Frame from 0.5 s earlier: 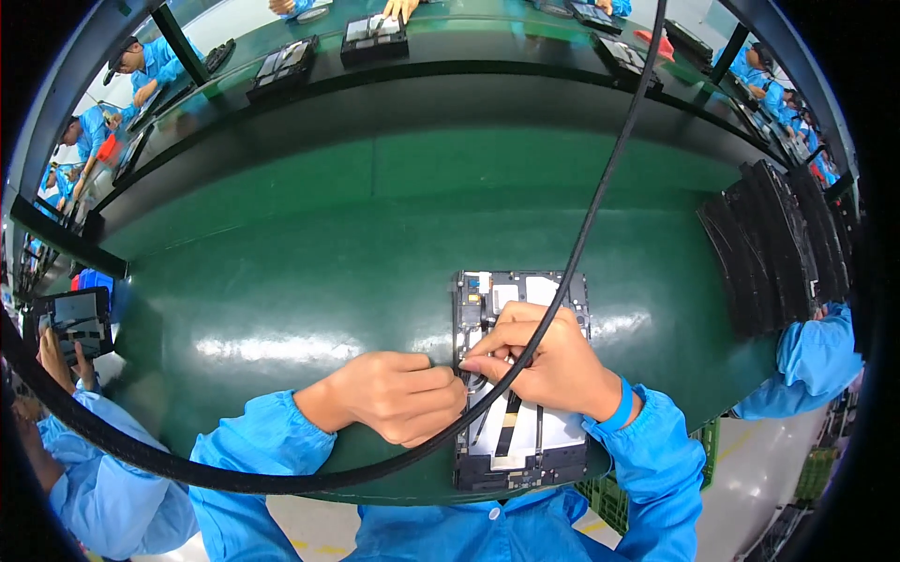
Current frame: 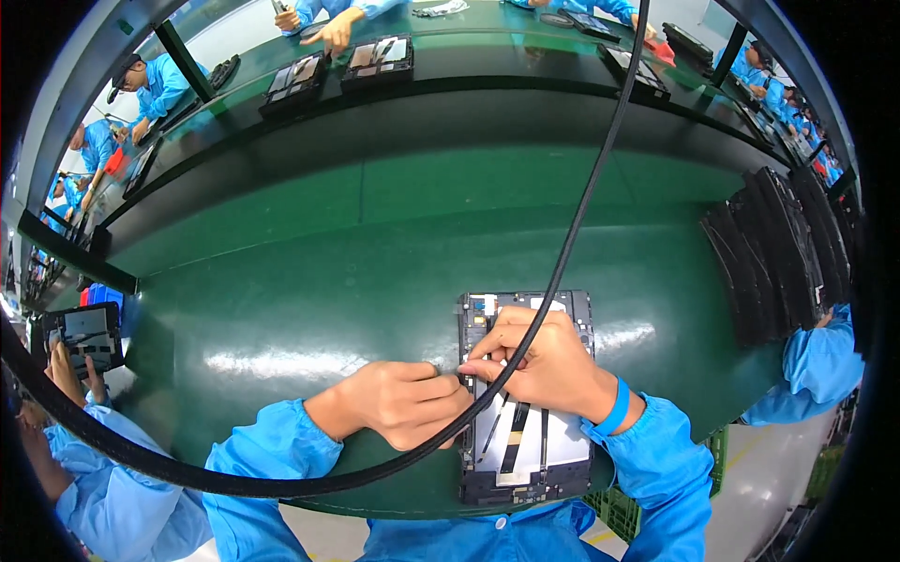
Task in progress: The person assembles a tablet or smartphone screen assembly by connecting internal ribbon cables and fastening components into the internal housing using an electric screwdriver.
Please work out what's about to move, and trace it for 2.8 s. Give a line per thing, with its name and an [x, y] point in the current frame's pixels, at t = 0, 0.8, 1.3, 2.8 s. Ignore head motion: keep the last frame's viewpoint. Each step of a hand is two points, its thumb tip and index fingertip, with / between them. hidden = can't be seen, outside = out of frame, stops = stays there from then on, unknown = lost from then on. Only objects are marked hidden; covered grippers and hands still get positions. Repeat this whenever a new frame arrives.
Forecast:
thin black cable with small connector: [463, 378] [467, 348] [467, 352] [477, 334]
left hand: [455, 418]/[457, 397] [460, 387]/[463, 367] [462, 411]/[459, 385] [459, 367]/[466, 351]
right hand: [464, 372]/[472, 358] [473, 343]/[470, 330] [476, 345]/[471, 333] [509, 313]/[510, 268]

